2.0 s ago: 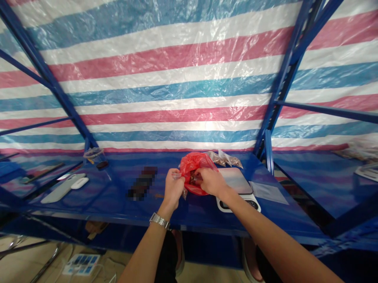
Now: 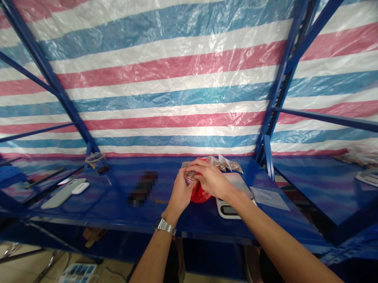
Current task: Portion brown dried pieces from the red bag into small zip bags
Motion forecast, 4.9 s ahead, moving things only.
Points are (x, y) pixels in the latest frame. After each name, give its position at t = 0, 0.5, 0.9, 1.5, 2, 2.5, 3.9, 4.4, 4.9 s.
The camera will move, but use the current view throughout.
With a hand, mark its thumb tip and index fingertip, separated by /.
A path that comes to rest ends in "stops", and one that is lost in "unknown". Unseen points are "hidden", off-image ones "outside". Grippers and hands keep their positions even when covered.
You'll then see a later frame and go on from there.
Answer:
red plastic bag: (201, 185) (201, 185) (199, 178) (196, 179) (193, 179) (193, 179) stops
small clear zip bag: (189, 179) (184, 179) (182, 181) (184, 187) (181, 185) (178, 180) (174, 181) hidden hidden
small clear scoop cup: (193, 171) (198, 169) (200, 177) (197, 178) (196, 180) (193, 174) (197, 183) stops
left hand: (196, 178)/(192, 170) (195, 178)/(187, 173) (187, 184)/(185, 176) (189, 179)/(190, 175) (185, 176)/(185, 174) (187, 174)/(181, 170) (180, 179)/(174, 171) unknown
right hand: (198, 175)/(183, 172) (204, 170)/(193, 168) (206, 180)/(198, 180) (200, 180)/(195, 176) (201, 184)/(191, 181) (195, 176)/(190, 172) (202, 186)/(195, 187) (201, 182)/(194, 180) (202, 187)/(193, 184)

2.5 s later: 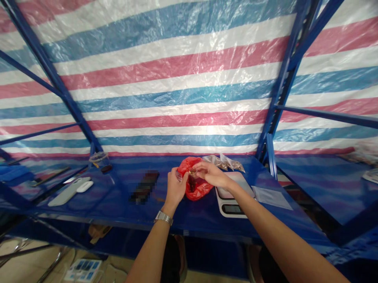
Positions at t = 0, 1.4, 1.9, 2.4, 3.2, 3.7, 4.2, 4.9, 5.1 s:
small clear zip bag: (179, 179) (175, 180) hidden hidden (177, 183) (182, 179) (185, 178) (193, 162) (211, 161)
small clear scoop cup: (194, 173) (198, 182) (198, 180) (199, 180) (198, 173) (189, 168) (187, 171) hidden hidden
left hand: (188, 173)/(182, 169) (181, 178)/(175, 170) unknown
right hand: (196, 175)/(191, 171) (203, 185)/(196, 186) (202, 181)/(196, 178) (204, 185)/(194, 183) (201, 177)/(195, 173) (194, 172)/(185, 167) (192, 174)/(179, 172) (199, 164)/(195, 154) (213, 164)/(209, 153)

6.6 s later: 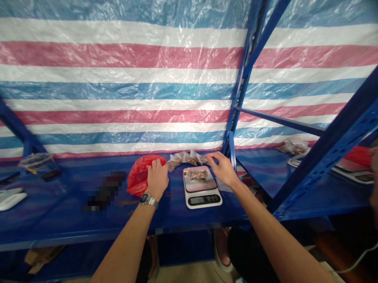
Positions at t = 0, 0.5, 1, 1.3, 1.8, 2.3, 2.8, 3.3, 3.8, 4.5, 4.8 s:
small clear zip bag: (197, 175) (197, 175) (195, 173) (196, 173) (196, 170) (198, 168) (197, 169) (197, 167) (196, 165) stops
left hand: (165, 171)/(170, 168) (173, 168)/(177, 171) (185, 173)/(187, 173) (186, 173)/(188, 173) (190, 168)/(193, 166) (176, 177)/(180, 175) (186, 168)/(188, 169) (190, 166)/(193, 164) (193, 166)/(195, 160) (188, 160)/(193, 157) (186, 160)/(189, 156)
right hand: (208, 157)/(205, 159) (206, 158)/(203, 160) (197, 172)/(195, 166) (197, 175)/(193, 170) (198, 173)/(194, 168) (200, 171)/(196, 166) (199, 173)/(194, 165) (200, 171)/(195, 163) (197, 172)/(196, 156) (197, 172)/(194, 166) (202, 166)/(198, 166)

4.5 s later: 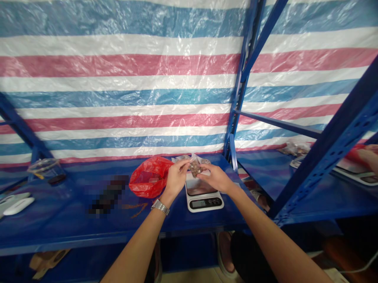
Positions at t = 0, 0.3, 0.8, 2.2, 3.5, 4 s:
small clear zip bag: (194, 167) (194, 167) (199, 177) (197, 176) (157, 173) (155, 173)
left hand: (189, 162)/(193, 159) (186, 162)/(189, 158) (192, 172)/(194, 170) (181, 164)/(185, 165) (152, 182)/(155, 167) (152, 178)/(155, 173)
right hand: (198, 174)/(194, 169) (203, 168)/(198, 168) (207, 173)/(203, 174) (217, 161)/(211, 161) (161, 173)/(156, 172) (158, 173)/(154, 173)

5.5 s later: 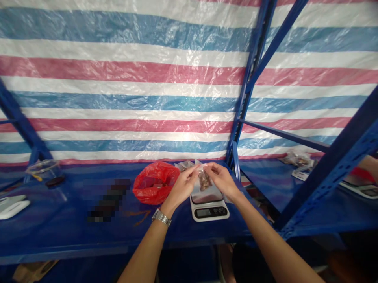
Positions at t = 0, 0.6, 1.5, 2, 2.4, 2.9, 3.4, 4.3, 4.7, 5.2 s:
small clear zip bag: (203, 178) (207, 191) (207, 191) (205, 189) (204, 180) (202, 181) (200, 181) (206, 181) (205, 170) (211, 169)
left hand: (199, 170)/(201, 164) (183, 167)/(188, 167) (184, 168)/(189, 169) (197, 179)/(196, 183) (197, 174)/(199, 176) (198, 174)/(198, 172) (197, 174)/(198, 175) (190, 175)/(190, 171) (165, 172)/(169, 169) (167, 171)/(172, 170)
right hand: (204, 168)/(202, 171) (211, 166)/(206, 167) (216, 166)/(210, 167) (204, 181)/(204, 180) (205, 171)/(204, 173) (205, 171)/(204, 174) (201, 171)/(200, 174) (206, 169)/(204, 171) (209, 164)/(210, 167) (227, 190)/(222, 186)

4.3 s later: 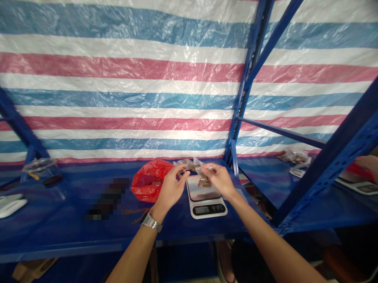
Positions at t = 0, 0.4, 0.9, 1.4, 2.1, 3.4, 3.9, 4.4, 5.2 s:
red plastic bag: (153, 181) (153, 181) (153, 181) (153, 181) (153, 181) (161, 182) (167, 181) stops
small clear zip bag: (204, 178) (204, 168) (210, 167) stops
small clear zip bag: hidden hidden (234, 195) (234, 199) (190, 187) (135, 187) (149, 189) (148, 185) (148, 184)
left hand: (188, 172)/(188, 169) (163, 170)/(167, 167) (165, 169)/(170, 168) (194, 179)/(200, 179) (191, 190)/(186, 188) (133, 194)/(135, 184) (151, 194)/(151, 182) (152, 190)/(154, 182) (155, 184)/(154, 176)
right hand: (204, 167)/(202, 169) (207, 162)/(208, 165) (225, 188)/(220, 184) (228, 185)/(226, 188) (190, 186)/(188, 188) (170, 186)/(168, 180) (176, 184)/(168, 180) (180, 188)/(173, 187) (172, 192)/(166, 189)

